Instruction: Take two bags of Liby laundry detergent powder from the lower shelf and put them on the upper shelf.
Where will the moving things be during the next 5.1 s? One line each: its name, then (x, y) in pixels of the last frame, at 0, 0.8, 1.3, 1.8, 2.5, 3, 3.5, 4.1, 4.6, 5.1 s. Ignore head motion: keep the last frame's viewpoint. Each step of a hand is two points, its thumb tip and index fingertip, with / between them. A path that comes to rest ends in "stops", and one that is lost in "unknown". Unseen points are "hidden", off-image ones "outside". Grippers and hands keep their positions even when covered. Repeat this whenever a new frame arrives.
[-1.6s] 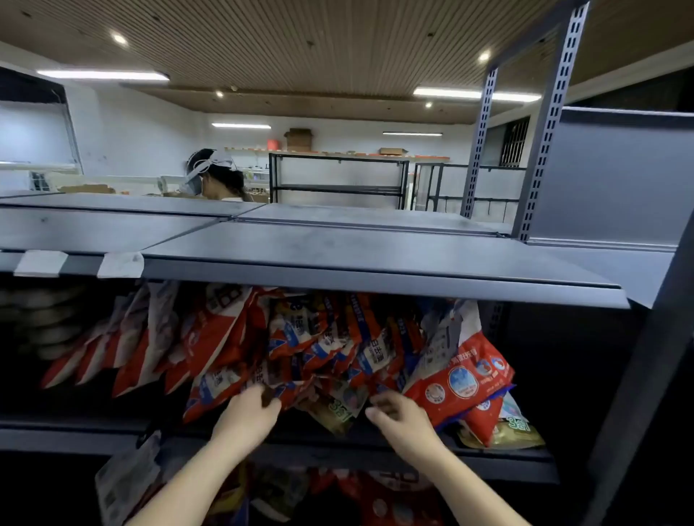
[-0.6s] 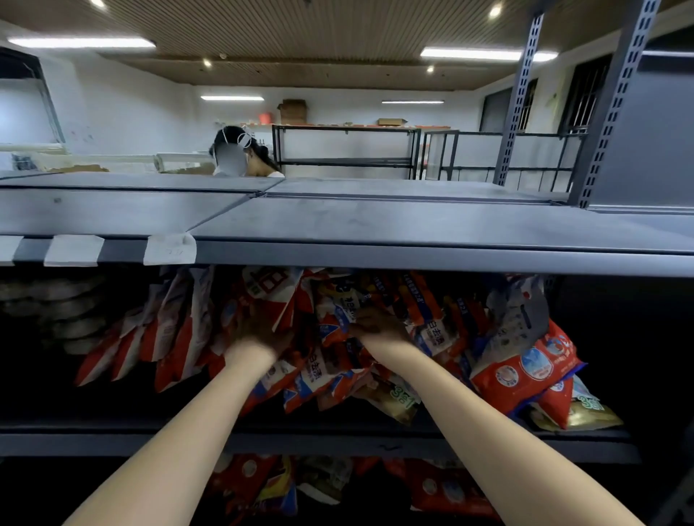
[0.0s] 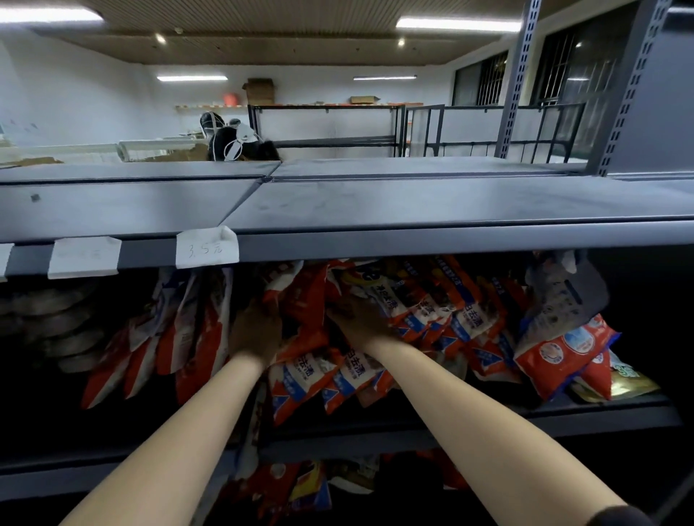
red, white and blue Liby detergent bag: (284, 304) (305, 304) (323, 313) (314, 322) (369, 330) (542, 364) outside outside outside outside
red, white and blue Liby detergent bag: (313, 304) (350, 291) (409, 299) (409, 301) (487, 314) outside outside outside outside outside
left hand: (269, 303)/(262, 303) (299, 301)/(286, 283) (326, 310)/(329, 289) (320, 311)/(292, 284) (323, 287)/(315, 298) (466, 320)/(469, 351) outside outside outside outside
right hand: (327, 305)/(328, 298) (363, 277)/(355, 276) (413, 299)/(424, 298) (424, 297)/(429, 294) (525, 321)/(505, 334) outside outside unknown

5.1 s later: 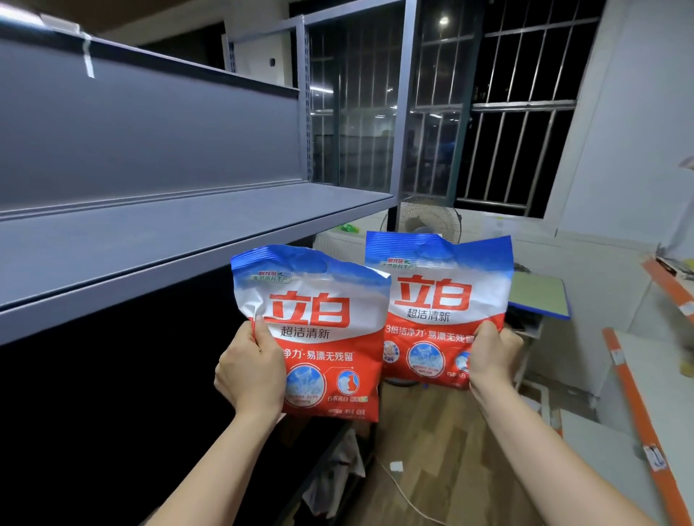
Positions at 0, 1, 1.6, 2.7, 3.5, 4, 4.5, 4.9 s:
red, white and blue Liby detergent bag: (314, 331) (295, 122) (229, 136) (255, 171) stops
red, white and blue Liby detergent bag: (436, 310) (396, 153) (300, 180) (301, 183) (311, 183) stops
left hand: (256, 318)/(267, 342) (292, 110)/(288, 128) (253, 122)/(241, 136) (286, 168)/(282, 173) (265, 238)/(257, 241) (70, 485)/(63, 500) unknown
right hand: (480, 325)/(466, 328) (426, 165)/(422, 166) (326, 171)/(324, 170) (324, 176)/(316, 169) (321, 217)/(309, 210) (230, 357)/(201, 345) outside unknown

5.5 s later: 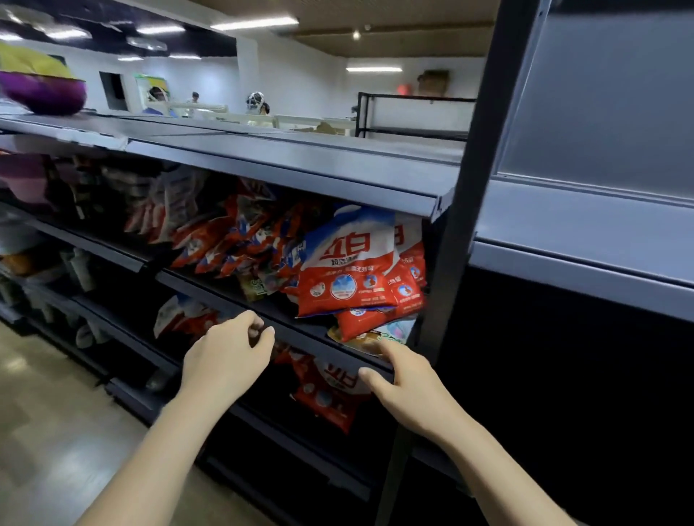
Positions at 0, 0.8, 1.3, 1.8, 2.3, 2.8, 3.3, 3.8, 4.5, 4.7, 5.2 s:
Liby detergent bag with carry handle: (347, 264) (347, 264) (321, 259) (299, 253) (272, 248) (243, 274) (323, 309) (658, 390) outside outside outside
Liby detergent bag with carry handle: (390, 295) (390, 295) (390, 295) (375, 292) (355, 284) (345, 297) (496, 433) hidden hidden hidden hidden
left hand: (269, 320)/(264, 321) (308, 276)/(292, 261) (285, 225)/(291, 228) (262, 218)/(272, 228) (231, 218)/(243, 231) (204, 226)/(211, 251) (268, 237)/(263, 278) (550, 266)/(563, 323) outside outside outside
right hand: (358, 364)/(357, 337) (359, 294)/(367, 284) (392, 277)/(400, 273) (367, 277)/(412, 271) (368, 265)/(370, 279) (370, 294)/(357, 324) (559, 457)/(537, 481) unknown

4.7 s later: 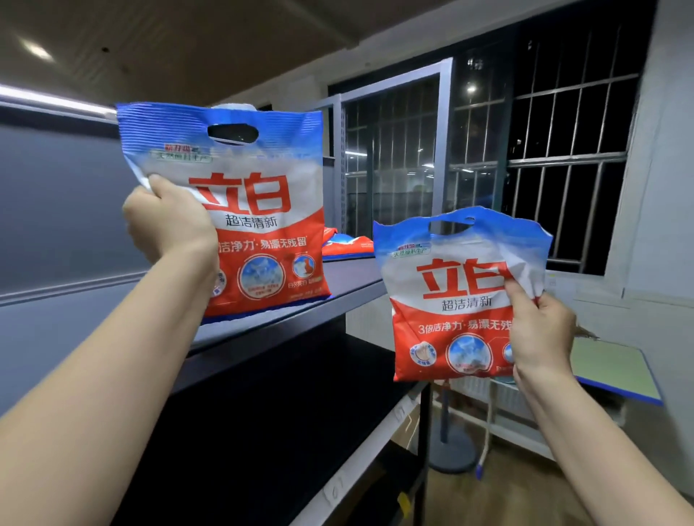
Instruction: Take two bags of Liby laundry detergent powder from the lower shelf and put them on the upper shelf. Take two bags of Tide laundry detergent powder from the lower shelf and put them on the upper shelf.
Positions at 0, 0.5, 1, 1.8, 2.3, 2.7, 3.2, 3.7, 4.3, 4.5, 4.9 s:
Liby detergent bag with carry handle: (239, 213) (294, 216) (291, 254) (297, 252) (294, 249) (294, 249) (294, 249) hidden hidden hidden hidden
Liby detergent bag with carry handle: (460, 297) (437, 232) (400, 211) (372, 236) (364, 236) (364, 236) hidden hidden hidden hidden hidden
left hand: (147, 185)/(173, 195) (248, 199)/(247, 205) (293, 237)/(274, 235) (312, 249)/(299, 246) (288, 247)/(282, 256) (189, 355)/(187, 364) outside unknown
right hand: (501, 275)/(495, 299) (468, 216)/(464, 234) (420, 196)/(416, 206) (371, 238)/(366, 233) (349, 252)/(340, 246) (305, 326)/(289, 309) outside unknown

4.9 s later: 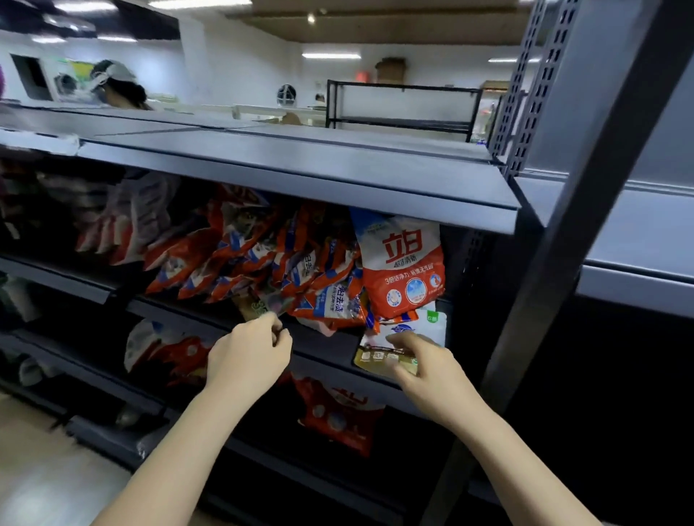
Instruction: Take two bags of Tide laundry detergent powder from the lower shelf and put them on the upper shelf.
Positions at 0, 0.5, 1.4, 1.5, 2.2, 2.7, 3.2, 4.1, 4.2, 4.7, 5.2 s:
orange Tide detergent bag: (294, 239) (294, 239) (294, 239) (294, 239) (272, 245) (293, 255) (267, 241) (268, 262) (294, 280) (678, 390) outside
orange Tide detergent bag: (338, 260) (338, 260) (338, 260) (338, 260) (329, 263) (331, 271) (334, 279) (418, 384) (456, 419) hidden hidden
left hand: (284, 323)/(280, 323) (240, 276)/(238, 269) (276, 247)/(268, 231) (271, 244)/(270, 233) (251, 246)/(257, 237) (289, 268)/(273, 239) (243, 235)/(248, 227) (224, 267)/(261, 274) (241, 287)/(279, 295) (574, 378)/(621, 410) outside
right hand: (388, 355)/(383, 334) (320, 305)/(333, 295) (301, 256)/(303, 267) (306, 254)/(304, 266) (293, 248)/(314, 242) (312, 254)/(315, 256) (335, 270)/(327, 285) (437, 397)/(409, 380) (485, 446)/(453, 423) unknown

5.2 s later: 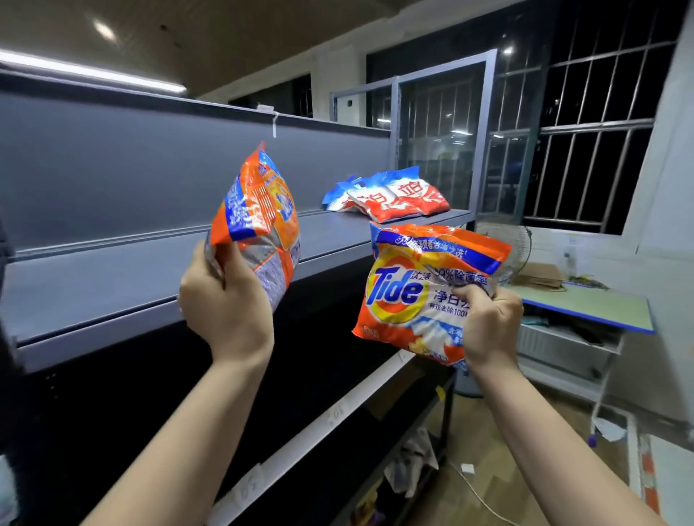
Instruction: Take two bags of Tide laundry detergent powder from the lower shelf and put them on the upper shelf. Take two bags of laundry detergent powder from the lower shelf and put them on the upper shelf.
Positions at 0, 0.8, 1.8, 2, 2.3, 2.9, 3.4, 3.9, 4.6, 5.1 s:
orange Tide detergent bag: (258, 230) (294, 180) (313, 215) (319, 216) (315, 216) (311, 216) (311, 216) (311, 216) hidden hidden
orange Tide detergent bag: (425, 293) (419, 194) (322, 199) (314, 203) (322, 207) (325, 207) (325, 207) (325, 207) hidden hidden
left hand: (215, 233)/(232, 244) (279, 168)/(278, 177) (328, 217)/(318, 211) (330, 220)/(326, 213) (320, 219)/(303, 211) (314, 205)/(312, 213) (293, 215)/(287, 223) (169, 354)/(163, 363) outside outside
right hand: (456, 286)/(449, 288) (438, 189)/(441, 193) (331, 196)/(325, 200) (332, 213)/(316, 209) (345, 217)/(324, 210) (351, 211)/(340, 201) (344, 223)/(334, 212) (267, 324)/(250, 311) outside outside

